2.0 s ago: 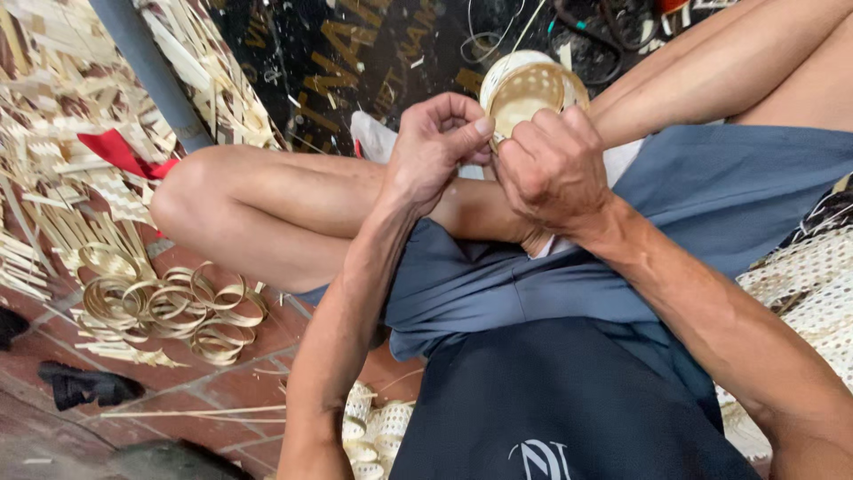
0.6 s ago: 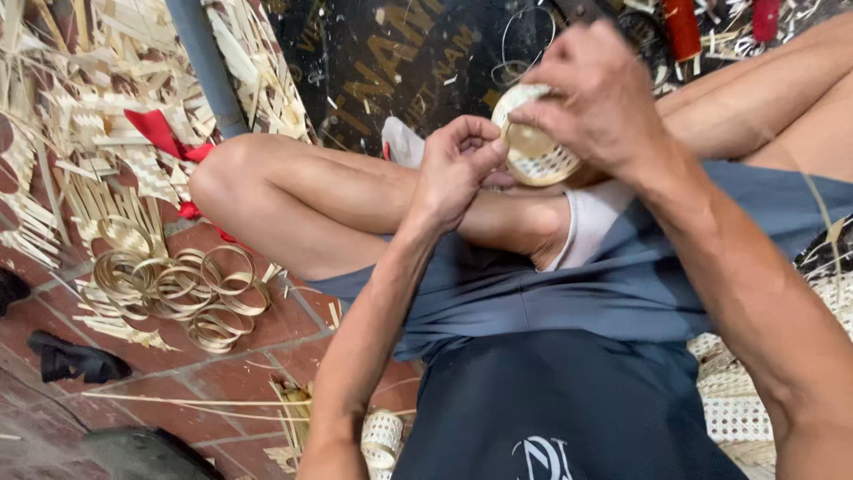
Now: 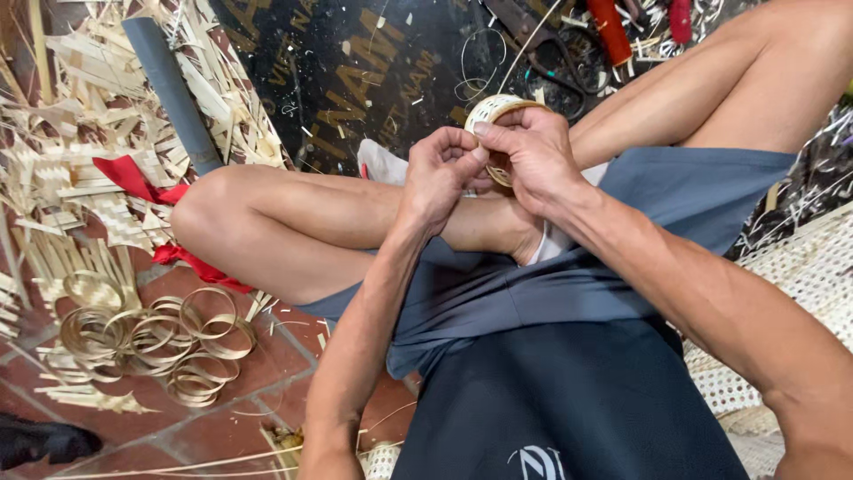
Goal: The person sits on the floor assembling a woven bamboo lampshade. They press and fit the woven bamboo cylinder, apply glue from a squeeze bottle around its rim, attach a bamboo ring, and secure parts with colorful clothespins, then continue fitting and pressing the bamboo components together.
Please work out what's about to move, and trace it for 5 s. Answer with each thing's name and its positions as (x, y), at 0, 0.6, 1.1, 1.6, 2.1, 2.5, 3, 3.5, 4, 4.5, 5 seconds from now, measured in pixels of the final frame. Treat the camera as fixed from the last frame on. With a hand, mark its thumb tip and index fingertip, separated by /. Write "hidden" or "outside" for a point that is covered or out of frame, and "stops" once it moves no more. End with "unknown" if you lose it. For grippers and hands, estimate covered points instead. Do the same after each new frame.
woven bamboo cylinder with rim: (504, 136) (515, 136) (514, 147) (506, 148) (500, 154) (494, 146) (497, 135) (502, 127) (508, 133) (519, 139) (510, 144)
long thin bamboo strip: (529, 44) (537, 46) (571, 160) (713, 127) (705, 105) hidden hidden hidden (514, 58) (503, 76) (709, 152)
left hand: (484, 145)/(479, 143) (490, 153)/(483, 151) (481, 156)/(476, 154) (476, 144)/(478, 131) (471, 140)/(467, 139) (459, 145)/(457, 118) (468, 130)/(471, 121) (469, 114)/(469, 115) (488, 142)/(488, 120) (483, 147)/(483, 126) (471, 157)/(468, 152)
right hand: (484, 122)/(488, 120) (500, 116)/(497, 113) (512, 106)/(524, 87) (503, 119)/(510, 115) (483, 126)/(489, 113) (496, 101)/(508, 98) (496, 94)/(503, 93) (511, 76)/(512, 76) (486, 126)/(489, 131) (510, 79)/(517, 66) (520, 104)/(527, 103)

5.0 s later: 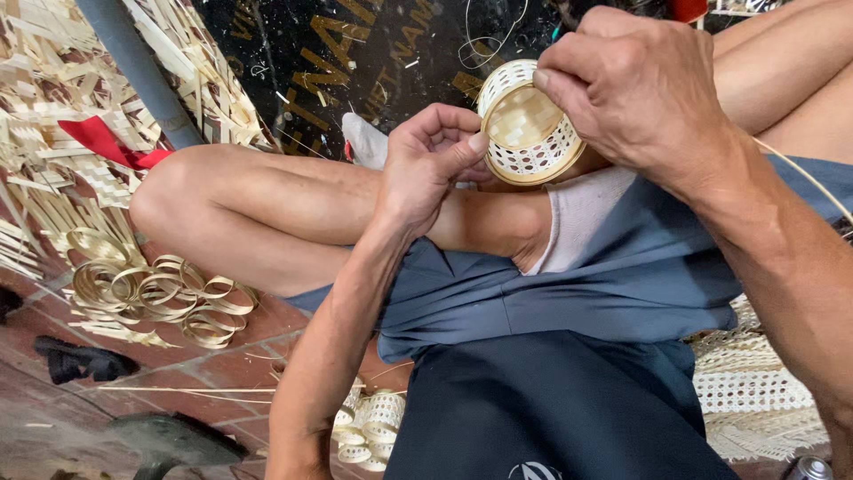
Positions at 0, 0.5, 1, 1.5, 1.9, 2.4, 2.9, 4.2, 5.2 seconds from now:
woven bamboo cylinder with rim: (530, 124) (534, 124) (536, 119) (535, 124) (526, 125) (541, 137) (539, 129) (524, 125) (537, 89)
long thin bamboo strip: (797, 168) (794, 162) (850, 61) (780, 112) (734, 193) hidden hidden hidden hidden
left hand: (482, 134)/(480, 127) (506, 90)/(500, 93) (507, 80)/(511, 77) (516, 81)/(520, 78) (515, 85)/(520, 79) (504, 105)/(519, 83) (506, 110)/(519, 86) (494, 101)/(499, 92) (495, 114)/(506, 86)
right hand: (548, 75)/(557, 73) (545, 70)/(554, 67) (562, 55)/(557, 47) (562, 82)/(562, 76) (553, 85)/(562, 90) (532, 86)/(522, 70) unknown

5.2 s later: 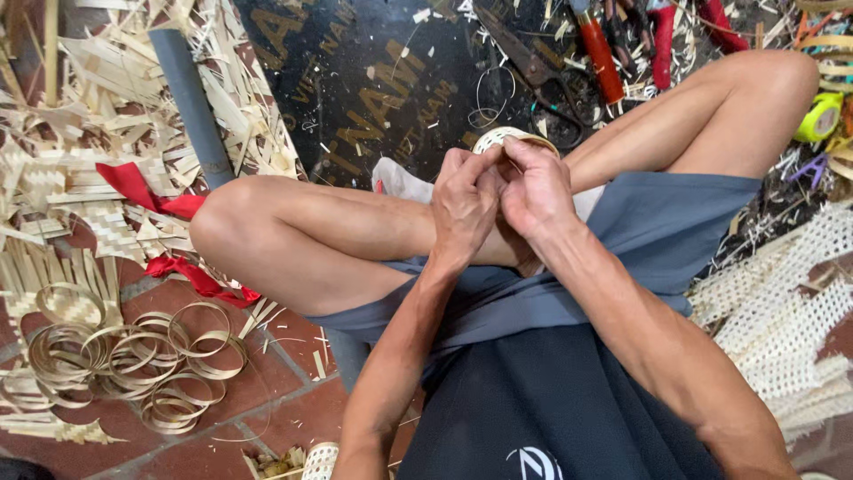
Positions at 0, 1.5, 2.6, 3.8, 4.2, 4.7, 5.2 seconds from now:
woven bamboo cylinder with rim: (513, 153) (506, 163) (493, 229) (428, 222) (433, 233) (509, 305) (520, 299)
left hand: (488, 168)/(495, 148) (486, 175)/(485, 163) (449, 233)/(450, 220) (390, 210)/(379, 191) (395, 237)/(394, 215) (518, 359)/(501, 331) (529, 353)/(520, 313)
right hand: (510, 140)/(507, 139) (487, 163)/(484, 153) (487, 197)/(479, 181) (414, 191)/(435, 178) (431, 200)/(443, 194) (560, 347)/(550, 315) (567, 343)/(549, 309)

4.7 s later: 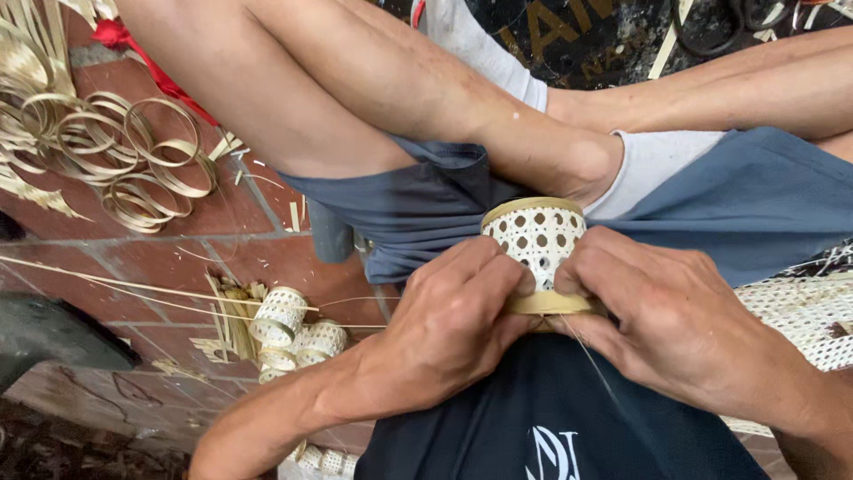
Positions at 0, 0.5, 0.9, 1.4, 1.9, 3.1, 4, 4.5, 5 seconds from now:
woven bamboo cylinder with rim: (536, 257) (553, 256) (558, 254) (549, 233) (549, 241) (571, 189) (577, 175) (585, 174) (568, 151)
left hand: (519, 323)/(515, 289) (535, 322)/(548, 277) (537, 279)/(536, 241) (513, 237)/(537, 209) (528, 216)/(536, 188) (541, 171)/(560, 107) (578, 109)/(571, 97) (551, 140)/(536, 139) (505, 152)/(493, 155)
right hand: (573, 325)/(581, 289) (584, 324)/(582, 281) (576, 284)/(590, 249) (589, 215)/(574, 189) (579, 208)/(584, 195) (616, 160)/(623, 131) (614, 125)/(650, 135) (627, 178)/(644, 133) (635, 159)/(645, 127)

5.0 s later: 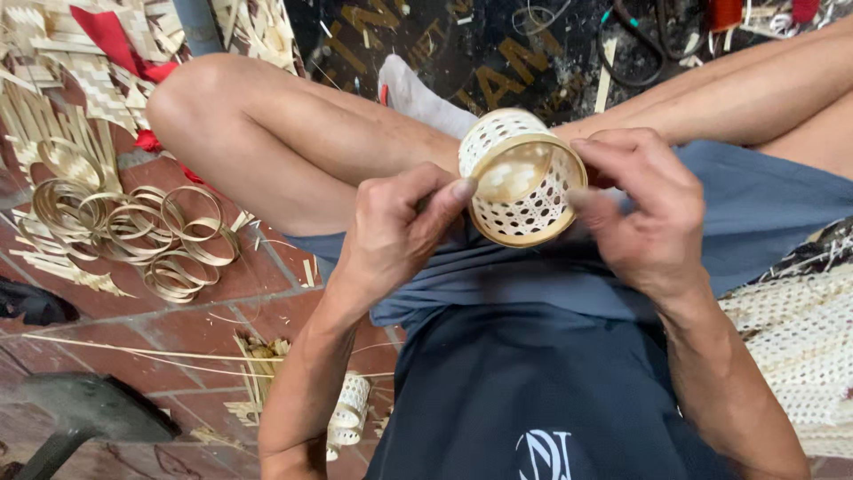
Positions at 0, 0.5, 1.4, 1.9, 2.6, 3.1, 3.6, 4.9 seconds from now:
woven bamboo cylinder with rim: (521, 180) (500, 193) (522, 101) (447, 67) (570, 189) (593, 225) (599, 228) (596, 244)
glue squeeze bottle with red cap: hidden hidden outside outside (814, 183) (760, 220) (761, 213) (759, 249)
left hand: (466, 188)/(459, 192) (465, 226)/(462, 171) (475, 158)/(477, 40) (386, 80)/(487, 35) (492, 104)/(584, 138) (529, 142)/(620, 197) (539, 146)/(625, 200) (546, 155)/(616, 199)
right hand: (579, 179)/(582, 150) (550, 188)/(551, 149) (602, 64)/(584, 43) unknown

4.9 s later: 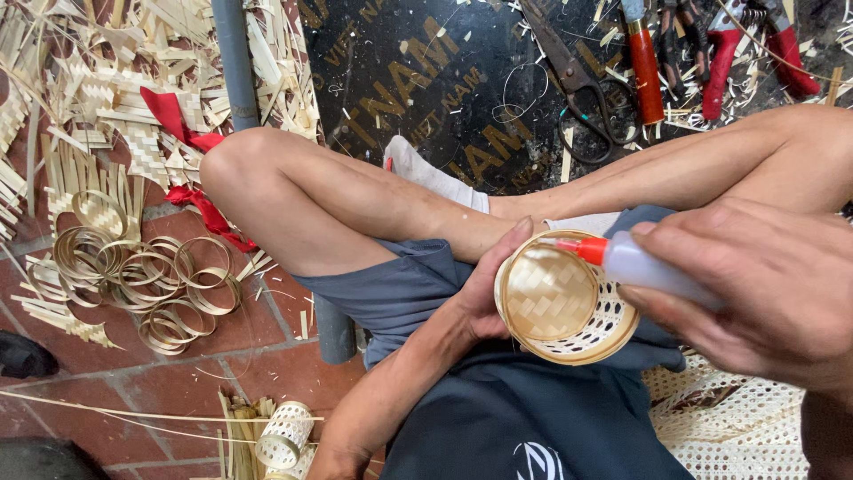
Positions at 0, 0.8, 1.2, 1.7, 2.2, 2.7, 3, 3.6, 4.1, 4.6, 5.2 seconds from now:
woven bamboo cylinder with rim: (566, 296) (537, 282) (537, 278) (543, 267) (524, 245) (533, 261) (524, 237) (521, 219) (530, 214) (532, 216) (494, 234)
glue squeeze bottle with red cap: (649, 265) (745, 287) (735, 277) (739, 272) (744, 298) (750, 297) (761, 318) (713, 320) (719, 314) (711, 296) (727, 286)
left hand: (521, 221)/(580, 257) (464, 209)/(537, 228) (464, 209)/(535, 226) (462, 220)/(535, 230) (435, 264)/(481, 179) (452, 307)/(472, 191) (457, 295)/(457, 171) (460, 279)/(457, 160) (465, 268)/(467, 168) (460, 257)/(480, 178) (416, 218)/(500, 216)
right hand: (646, 299)/(658, 227) (700, 309)/(738, 235) (693, 296)/(732, 230) (702, 296)/(732, 234) (701, 319)/(739, 254) (705, 309)/(741, 252) (723, 341)/(753, 273) (673, 344)/(699, 274) (667, 338)/(699, 271) (670, 317)/(701, 253) (690, 320)/(738, 249)

